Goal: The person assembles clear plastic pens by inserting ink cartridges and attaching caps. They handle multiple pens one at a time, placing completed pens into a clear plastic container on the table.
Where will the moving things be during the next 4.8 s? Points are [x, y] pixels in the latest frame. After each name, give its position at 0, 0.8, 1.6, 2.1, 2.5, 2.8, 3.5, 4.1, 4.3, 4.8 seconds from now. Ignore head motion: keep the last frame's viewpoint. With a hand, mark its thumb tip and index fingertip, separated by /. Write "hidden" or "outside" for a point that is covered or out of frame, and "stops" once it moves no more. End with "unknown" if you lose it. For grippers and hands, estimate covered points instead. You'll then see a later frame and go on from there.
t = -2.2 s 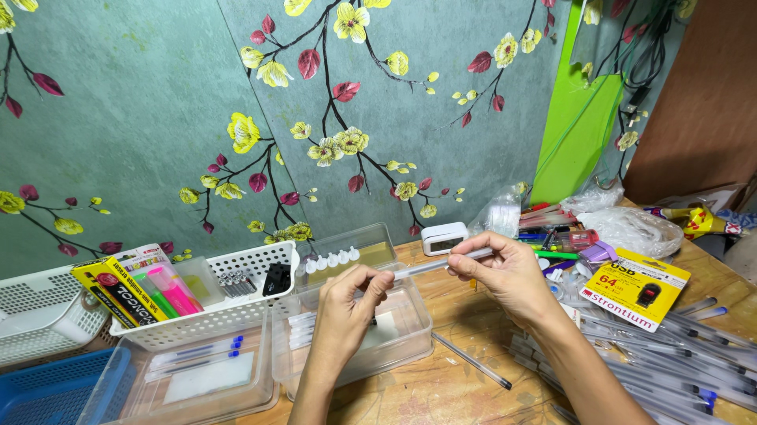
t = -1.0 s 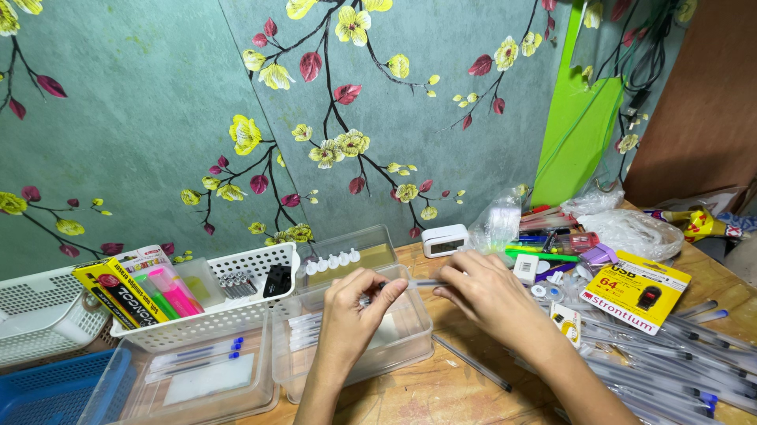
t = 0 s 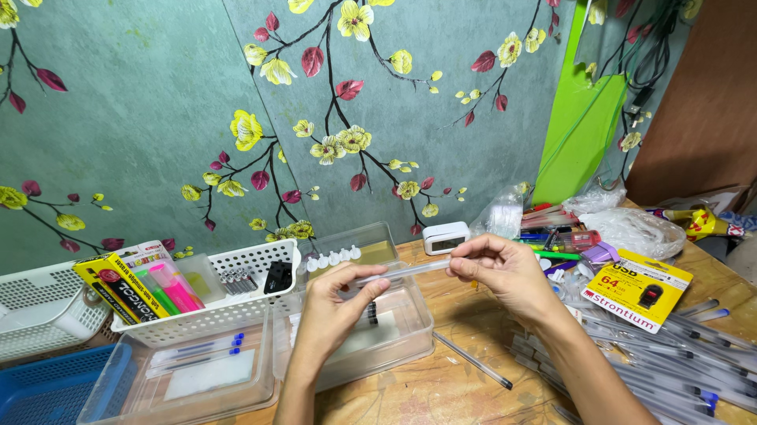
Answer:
clear pen with black end: [412, 270] [326, 312] [337, 309] [347, 302] hidden hidden hidden hidden hidden hidden
clear pen with black end: [472, 360] [472, 360] [472, 360] [472, 360] [472, 360] [469, 354] [509, 268] [533, 244] [510, 233] [488, 252]
clear pen cap: hidden hidden hidden hidden hidden hidden hidden hidden [411, 250] [375, 257]
left hand: [385, 284]/[382, 268] [296, 317]/[297, 306] [316, 342]/[314, 324] [355, 315]/[343, 297] [446, 343]/[445, 325] [453, 335]/[454, 321] [529, 378]/[526, 356] [480, 307]/[508, 279] [427, 263]/[415, 240] [388, 263]/[381, 250]
right hand: [460, 264]/[455, 255] [367, 307]/[366, 303] [365, 329]/[368, 304] [378, 307]/[381, 291] [506, 349]/[512, 331] [475, 361]/[476, 339] [511, 280]/[507, 273] [532, 259]/[529, 251] [514, 254]/[511, 244] [491, 261]/[484, 245]

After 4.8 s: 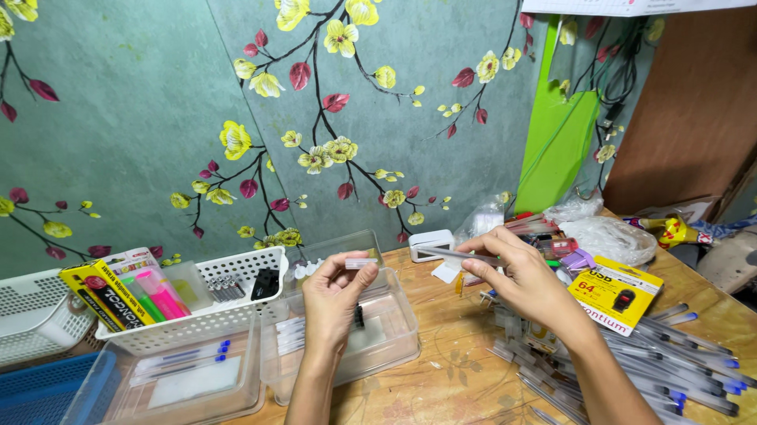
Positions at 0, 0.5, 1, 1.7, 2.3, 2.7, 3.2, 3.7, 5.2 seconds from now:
clear pen with black end: [464, 256] [432, 267] [424, 266] [417, 287] [416, 285] [389, 275] [393, 279] stops
clear pen cap: [360, 262] [365, 265] [376, 271] [379, 287] [377, 289] [336, 284] [344, 285] [343, 280] [346, 276]
left hand: [371, 268]/[365, 256] [366, 267]/[375, 263] [382, 273]/[387, 271] [387, 287]/[389, 284] [396, 288]/[399, 285] [360, 277]/[366, 282] [369, 278]/[374, 278] [359, 269]/[366, 276] [357, 263]/[366, 276]
right hand: [467, 265]/[462, 250] [443, 278]/[436, 261] [442, 276]/[435, 255] [431, 295]/[433, 280] [426, 299]/[421, 274] [446, 273]/[443, 260] [436, 280]/[431, 266] [437, 279]/[435, 266] [435, 286]/[433, 267]

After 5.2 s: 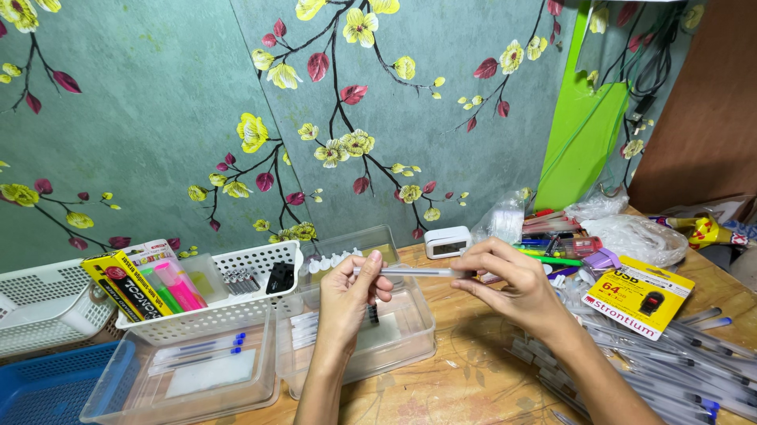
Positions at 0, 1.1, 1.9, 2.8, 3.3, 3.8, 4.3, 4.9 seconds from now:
clear pen with black end: [416, 272] [420, 271] [421, 271] [424, 272] [424, 274] [427, 285] [452, 263] [442, 258]
clear pen cap: [364, 270] [370, 271] [372, 274] [375, 277] [372, 275] [395, 271] [499, 252] [489, 253]
left hand: [375, 257]/[384, 270] [381, 258]/[387, 271] [385, 260]/[391, 273] [387, 261]/[392, 274] [386, 260]/[390, 271] [422, 277]/[418, 274] [418, 278]/[419, 268] [390, 266]/[389, 254]
right hand: [457, 283]/[455, 264] [459, 281]/[455, 261] [460, 270]/[459, 258] [463, 276]/[467, 263] [465, 287]/[465, 266] [436, 304]/[444, 288] [467, 262]/[466, 255] [486, 258]/[481, 246]

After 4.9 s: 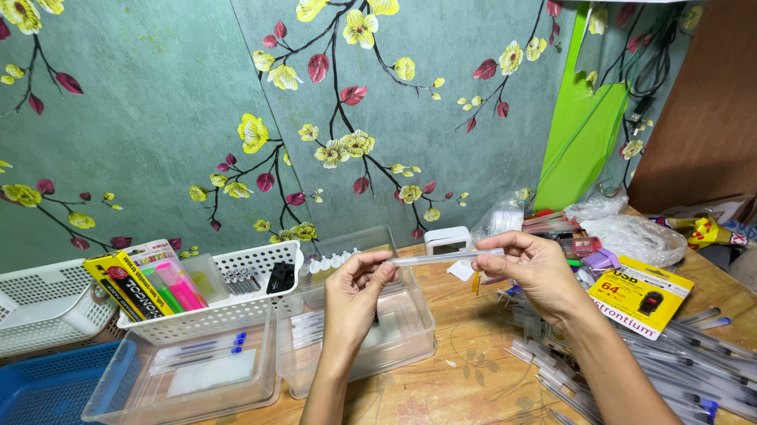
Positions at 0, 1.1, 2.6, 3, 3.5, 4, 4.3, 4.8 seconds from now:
clear pen with black end: [442, 257] [473, 263] [413, 269] [364, 297] [330, 312] [335, 310] [335, 312] [341, 309]
clear pen cap: [490, 253] [499, 241] [363, 272] [324, 303] hidden hidden hidden hidden
left hand: [391, 266]/[390, 254] [429, 290]/[423, 261] [391, 270]/[390, 266] [341, 303]/[338, 294] [301, 311]/[299, 305] [309, 346]/[312, 317] [290, 330]/[306, 313] [337, 320]/[329, 302]
right hand: [487, 258]/[482, 246] [445, 290]/[447, 280] [463, 263]/[460, 262] [405, 297]/[412, 285] [356, 306]/[363, 300] [367, 332]/[364, 296] [364, 330]/[361, 303] [387, 312]/[394, 294]

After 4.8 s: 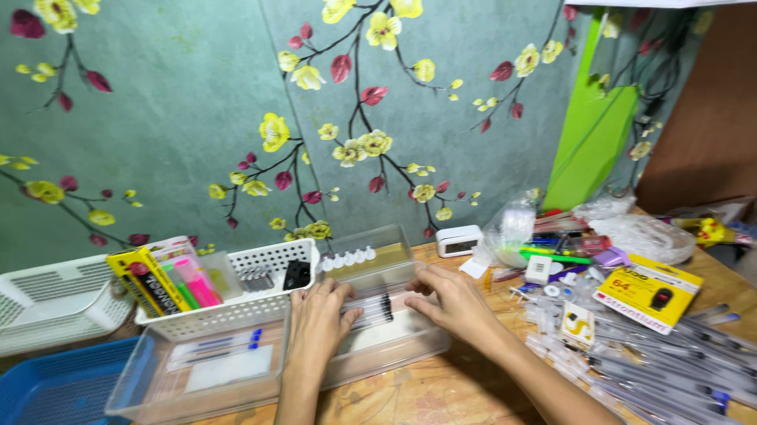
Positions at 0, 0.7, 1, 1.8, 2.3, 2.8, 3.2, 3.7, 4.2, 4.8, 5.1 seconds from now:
pile of clear pens: [662, 368] [662, 368] [733, 358] [711, 359] [687, 364] [664, 352] [630, 336] [618, 341] [613, 351] stops
yellow USB drive package: [648, 294] [648, 294] [648, 294] [648, 294] [648, 294] [648, 294] [635, 278] [636, 282] stops
small white and yellow box: [577, 323] [577, 323] [577, 323] [577, 323] [577, 323] [577, 323] [560, 294] [536, 295] stops
left hand: [361, 312]/[352, 294] outside/[590, 396] outside/[662, 417] [570, 354]/[577, 343] [637, 399]/[646, 377] [712, 411]/[722, 391] [630, 363]/[638, 346] outside/[588, 372] [521, 343]/[524, 287] [481, 294]/[485, 287] [497, 291]/[492, 277]
right hand: [410, 304]/[417, 287] [634, 391]/[648, 369] outside/[690, 410] [592, 350]/[591, 335] [631, 339]/[635, 298] [687, 307]/[707, 293] [644, 308]/[668, 300] [639, 318]/[668, 314] [556, 327]/[555, 315] [544, 325]/[546, 314] [539, 319]/[531, 301]

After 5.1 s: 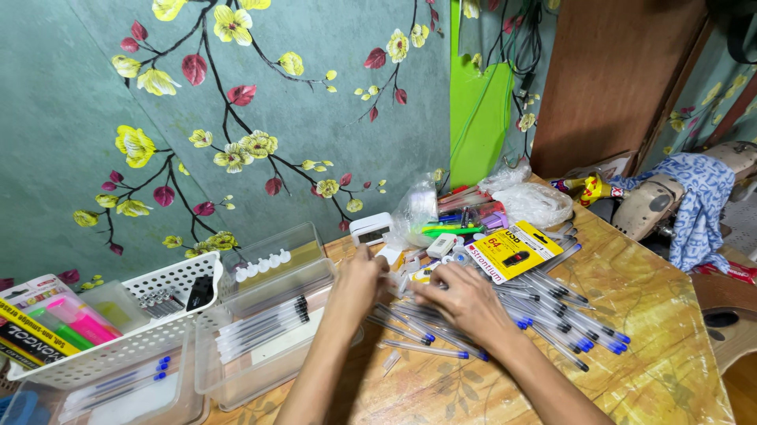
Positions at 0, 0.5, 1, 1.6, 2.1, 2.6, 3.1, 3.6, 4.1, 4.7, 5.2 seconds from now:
clear pen with black end: hidden [354, 234] [372, 225] [329, 256] [322, 268] [323, 279] [328, 279] [321, 279] [296, 272] [311, 272] [309, 274]
clear pen cap: [387, 277] [267, 274] [259, 268] [275, 276] [286, 282] [287, 290] [294, 289] [281, 288] [242, 288] [262, 285] [258, 289]
left hand: [388, 282]/[383, 269] [265, 279]/[268, 265] [259, 275]/[263, 262] [277, 282]/[280, 269] [287, 288]/[293, 277] [291, 291]/[294, 290] [297, 290]/[296, 283] [290, 291]/[289, 282] [257, 284]/[261, 279] [270, 282]/[277, 278] [267, 279]/[277, 279]
right hand: [419, 303]/[411, 287] [362, 244]/[353, 223] [386, 238]/[384, 225] [361, 258]/[346, 245] [351, 267]/[333, 252] [341, 280]/[343, 266] [352, 274]/[354, 268] [341, 287]/[332, 268] [363, 258]/[356, 248] [357, 252]/[350, 245] [352, 267]/[346, 250]

